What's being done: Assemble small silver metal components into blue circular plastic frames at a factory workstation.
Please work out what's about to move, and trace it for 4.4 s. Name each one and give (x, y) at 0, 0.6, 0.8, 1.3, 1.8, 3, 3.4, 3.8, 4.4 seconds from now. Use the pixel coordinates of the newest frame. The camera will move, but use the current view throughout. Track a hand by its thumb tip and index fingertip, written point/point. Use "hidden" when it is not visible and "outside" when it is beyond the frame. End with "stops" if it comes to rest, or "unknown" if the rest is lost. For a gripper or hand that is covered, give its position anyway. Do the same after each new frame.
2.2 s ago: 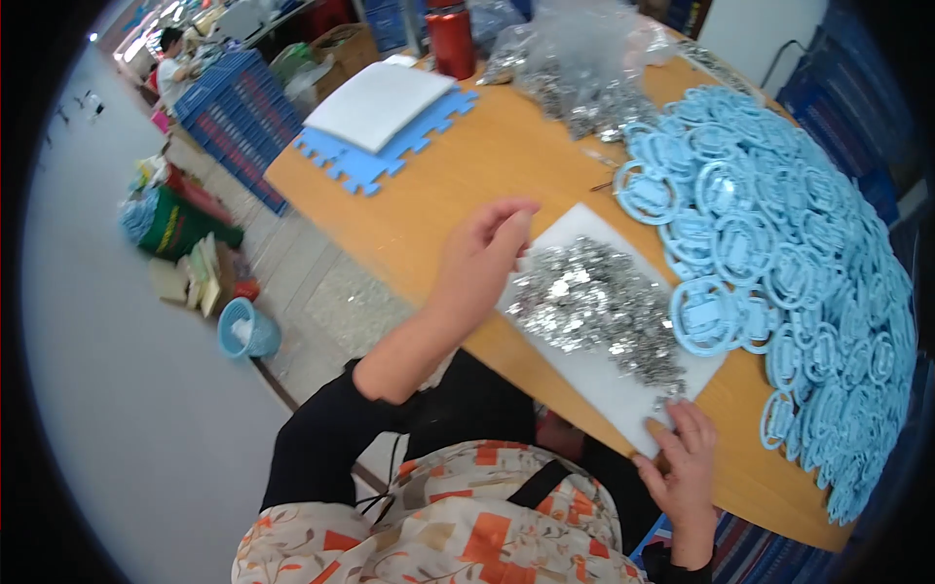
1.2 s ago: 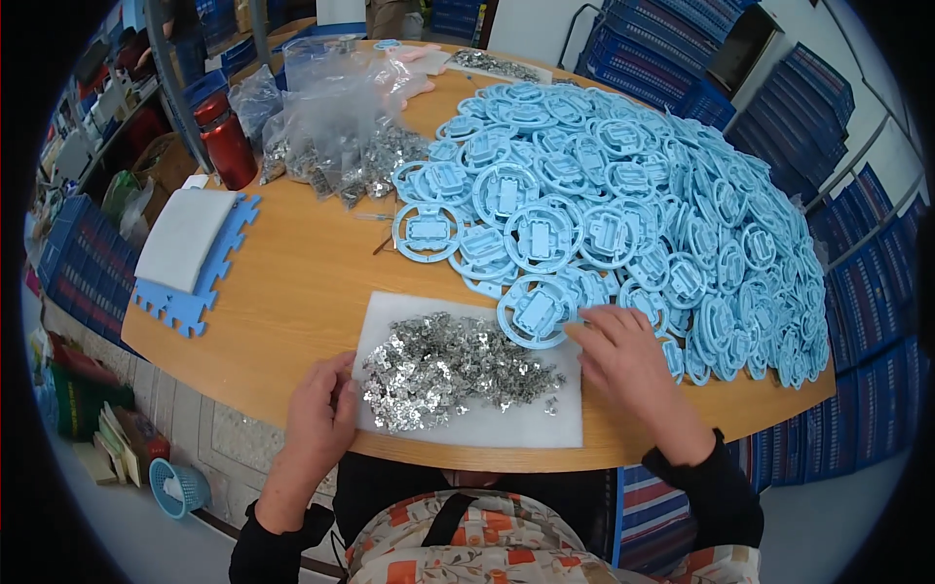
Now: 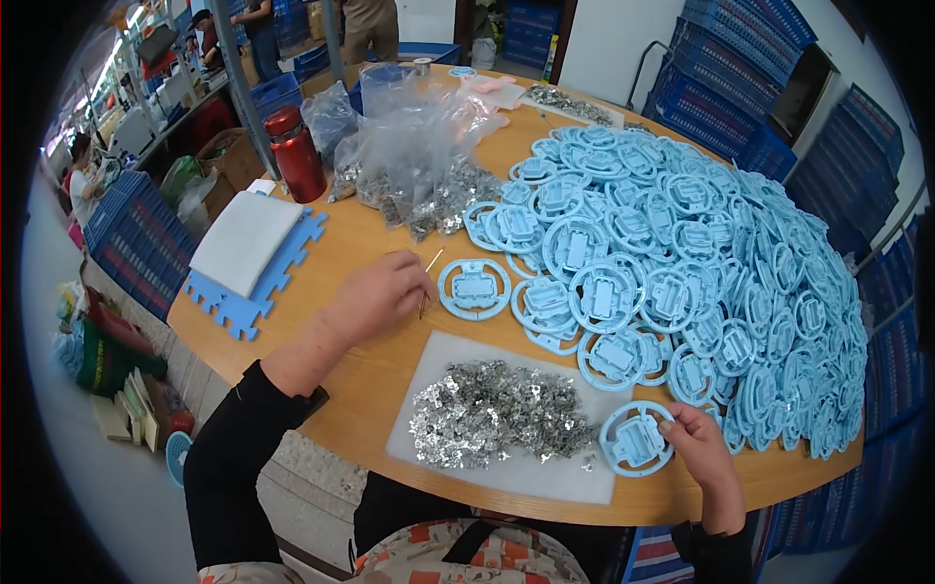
thin-framed eyeglasses: (430, 277) (431, 252) (469, 296) (541, 369) (580, 367) (585, 506) (589, 486) (593, 462) (594, 572)
left hand: (419, 294)/(424, 292) (411, 229)/(417, 222) (443, 266)/(447, 262) (485, 372)/(484, 331) (579, 417)/(583, 402) (559, 503)/(567, 490) (552, 501)/(562, 494) (520, 435)/(546, 432) outside
right hand: (663, 425)/(656, 420) (645, 413)/(647, 399) (593, 411)/(600, 390) (581, 379)/(554, 381) (581, 413)/(561, 411) (616, 494)/(604, 491) (674, 432)/(669, 421) (687, 418)/(677, 414) (752, 481)/(753, 435)

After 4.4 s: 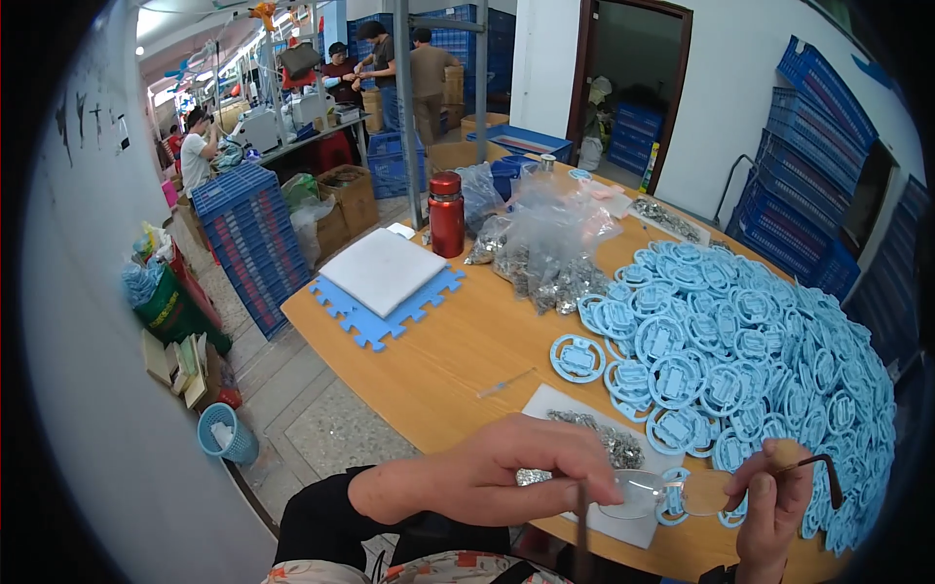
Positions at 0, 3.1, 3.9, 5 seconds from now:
small clear-handled screwdriver: (504, 384) (504, 384) (502, 372) (714, 492)
left hand: (583, 492)/(614, 494) (374, 575)/(389, 577) (489, 381)/(477, 371) (626, 511)/(630, 500)
right hand: (765, 472)/(767, 445) outside (691, 505)/(691, 502) (734, 477)/(713, 467)

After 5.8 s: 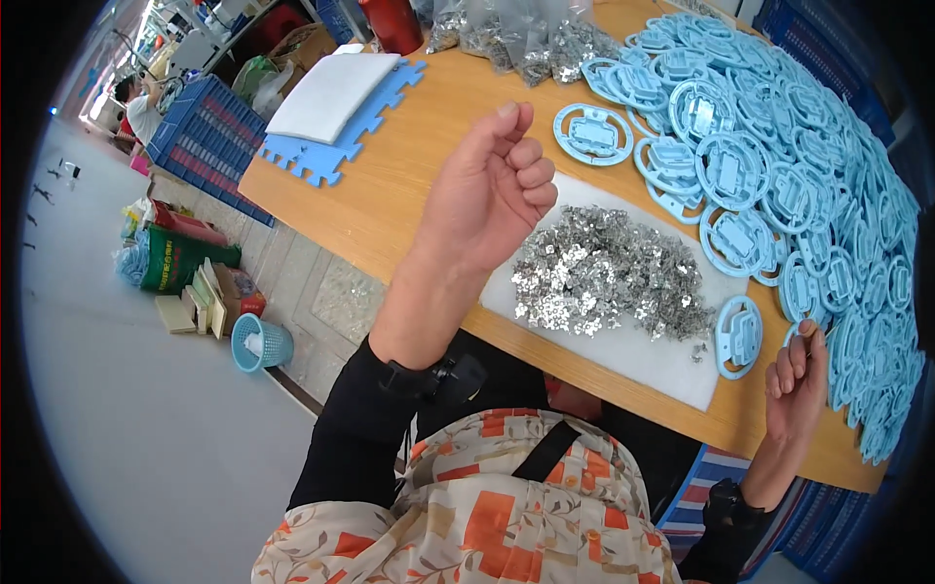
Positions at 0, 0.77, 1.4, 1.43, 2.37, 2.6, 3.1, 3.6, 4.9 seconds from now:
blue circular plastic frame: (738, 337) (738, 337) (738, 337) (738, 337) (673, 372) (631, 384) (591, 410) (604, 391) (601, 377)
small silver metal component: hidden hidden hidden hidden hidden hidden hidden (651, 231) (649, 198)
left hand: (505, 110)/(527, 116) (435, 126)/(449, 121) (538, 252)/(534, 276) (551, 281)/(538, 302) (670, 392)/(678, 380) (619, 391)/(637, 373) (599, 398)/(600, 404) (617, 362)/(606, 388) (600, 326)/(610, 358)
right hand: (822, 333)/(805, 328) (835, 323)/(823, 317) (789, 357)/(787, 357) (779, 361)/(780, 360) (667, 413)/(712, 362) (719, 390)/(743, 363) (614, 228)/(611, 209) (654, 244)/(654, 227) (661, 208)/(668, 200)

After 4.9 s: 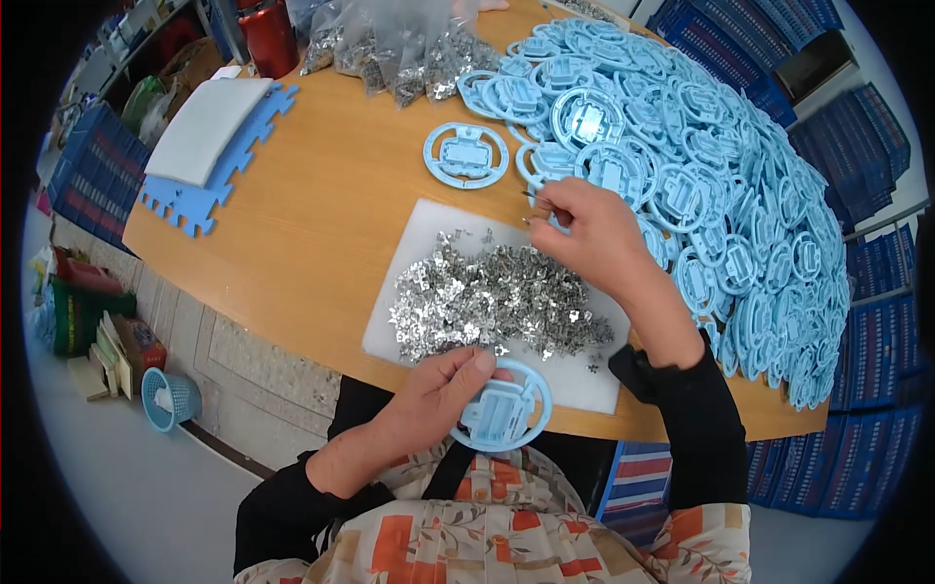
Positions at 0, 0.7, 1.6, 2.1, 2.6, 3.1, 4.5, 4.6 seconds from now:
blue circular plastic frame: (500, 406) (531, 409) (546, 342) (564, 382) (565, 395) stops
small silver metal component: (527, 220) (558, 349) (601, 393) (598, 407) (608, 398) hidden hidden hidden
left hand: (489, 359)/(506, 385) (553, 362)/(551, 366) (528, 298)/(536, 300) (579, 374)/(580, 344) (574, 400)/(575, 362) (572, 390)/(569, 356) (578, 386)/(572, 359) (579, 386)/(571, 359)
right hand: (541, 230)/(549, 220) (576, 359)/(582, 352) (607, 391)/(606, 389) (608, 406)/(608, 400) (615, 393)/(627, 386) (605, 392)/(613, 379) (618, 402)/(607, 369) (619, 403)/(606, 368)

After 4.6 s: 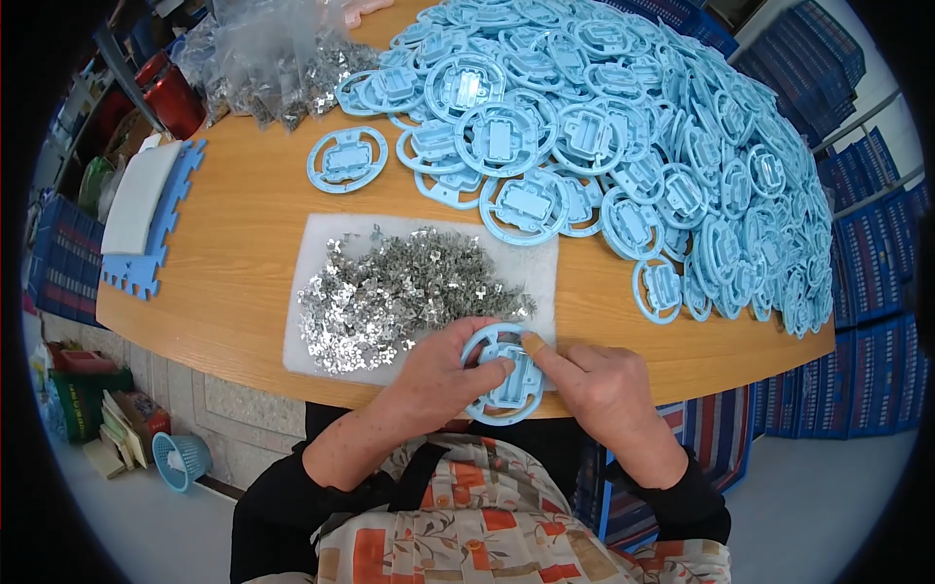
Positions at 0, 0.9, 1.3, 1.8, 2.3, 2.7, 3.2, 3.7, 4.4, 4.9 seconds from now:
blue circular plastic frame: (504, 374) (533, 385) (469, 358) (484, 381) (485, 379) (463, 357) (469, 360) (562, 400) (495, 445) (400, 413)
small clear-handled screwdriver: hidden hidden hidden (505, 411) (542, 394) (547, 378) (552, 357) hidden hidden hidden
left hand: (507, 364)/(502, 336) (501, 366)/(524, 322) (474, 331)/(517, 320) (492, 355)/(524, 337) (481, 357)/(515, 321) (474, 331)/(504, 301) (473, 327)/(511, 306) (520, 380)/(542, 327) (511, 410)/(502, 423) (369, 339)/(393, 367)
right hand: (563, 374)/(534, 339) (561, 358)/(548, 344) (518, 393)/(497, 357) (518, 408)/(508, 362) (516, 404)/(503, 388) (516, 401)/(498, 367) (523, 378)/(489, 348) (573, 447)/(582, 416) (605, 350)/(602, 348) (603, 341)/(603, 339)

